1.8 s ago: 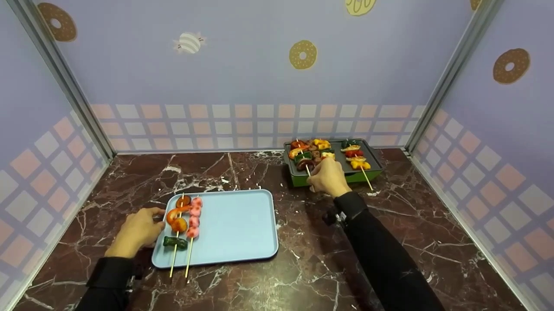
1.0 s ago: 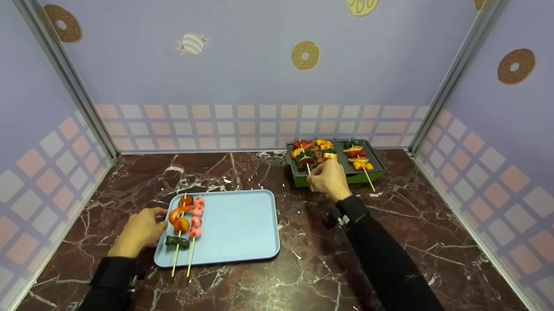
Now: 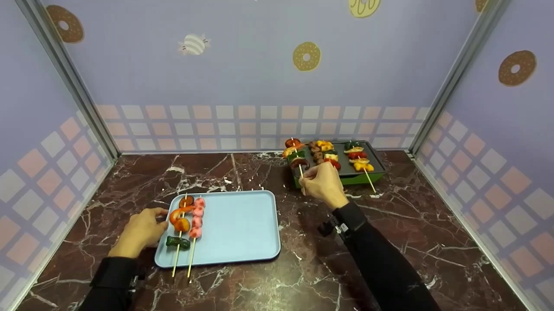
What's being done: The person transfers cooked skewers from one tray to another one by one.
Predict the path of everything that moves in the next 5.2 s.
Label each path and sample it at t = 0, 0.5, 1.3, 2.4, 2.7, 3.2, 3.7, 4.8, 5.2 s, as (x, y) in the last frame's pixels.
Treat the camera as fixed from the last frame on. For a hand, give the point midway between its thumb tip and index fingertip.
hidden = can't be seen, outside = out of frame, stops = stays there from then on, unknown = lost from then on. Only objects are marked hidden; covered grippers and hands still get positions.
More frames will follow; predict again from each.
shrimp, green pepper and octopus skewer: (296, 155) (289, 162) (267, 175) (243, 194) (235, 201) (222, 212) (215, 217) (212, 222) (212, 223)
right hand: (299, 177) (291, 184) (272, 199) (247, 220) (240, 228) (227, 239) (214, 245) (207, 251) (210, 245)

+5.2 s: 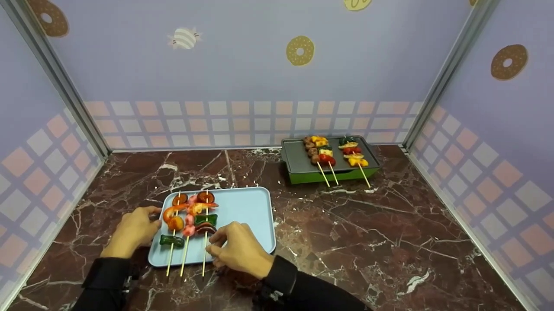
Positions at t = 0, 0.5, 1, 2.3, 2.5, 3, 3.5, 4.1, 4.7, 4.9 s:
right hand: (205, 243) (217, 230) (234, 212) (296, 175) (305, 172) (316, 164) (316, 166) (317, 167) (321, 170) (322, 170)

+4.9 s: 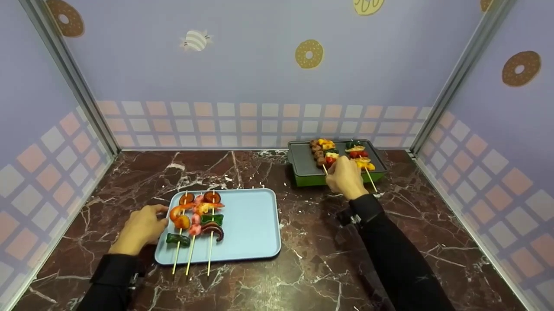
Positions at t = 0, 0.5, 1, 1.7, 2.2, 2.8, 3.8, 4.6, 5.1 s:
brown meatball skewer: (319, 155) (317, 155) (315, 153) (306, 157) (293, 163) (281, 172) (261, 183) (244, 198) (235, 209)
right hand: (328, 173) (325, 172) (321, 173) (309, 182) (297, 190) (286, 199) (266, 212) (251, 227) (241, 238)

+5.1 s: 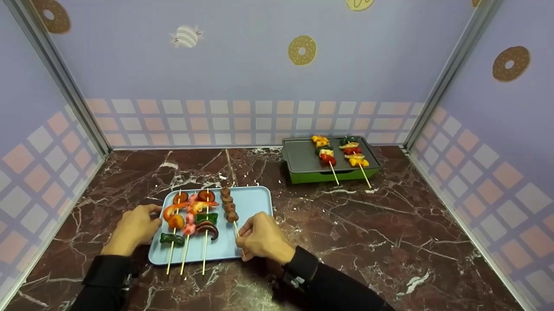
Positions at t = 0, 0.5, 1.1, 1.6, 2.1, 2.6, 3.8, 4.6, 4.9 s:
right hand: (236, 236) (226, 243) (221, 247) (223, 248) (229, 239) (239, 223) (280, 189) (311, 165) (317, 162)

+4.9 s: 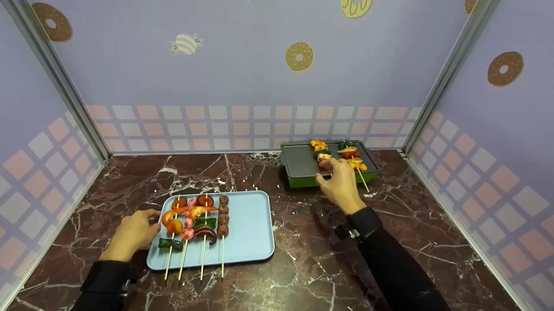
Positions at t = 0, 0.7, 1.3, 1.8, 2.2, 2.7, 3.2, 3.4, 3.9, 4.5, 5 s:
yellow, green, white and red vegetable skewer: (324, 155) (324, 155) (324, 155) (324, 156) (323, 156) (323, 157) (323, 156) (323, 156) (321, 153) (316, 157) (309, 163)
right hand: (315, 167) (325, 168) (326, 170) (327, 172) (326, 173) (325, 176) (325, 175) (325, 175) (322, 174) (318, 179) (310, 187)

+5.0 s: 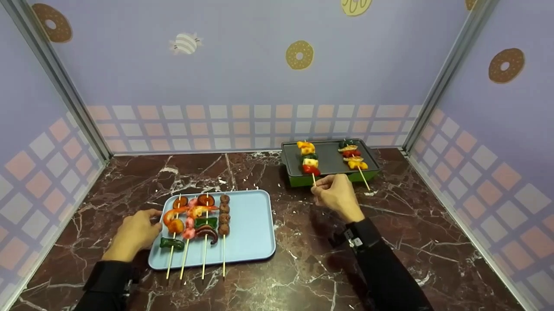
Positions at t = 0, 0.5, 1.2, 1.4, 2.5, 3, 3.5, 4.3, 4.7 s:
yellow, green, white and red vegetable skewer: (310, 162) (304, 166) (293, 173) (289, 175) (273, 186) (266, 193) (258, 201) (243, 214) (240, 215)
right hand: (311, 186) (305, 191) (295, 199) (292, 201) (277, 214) (270, 221) (262, 228) (248, 241) (242, 244)

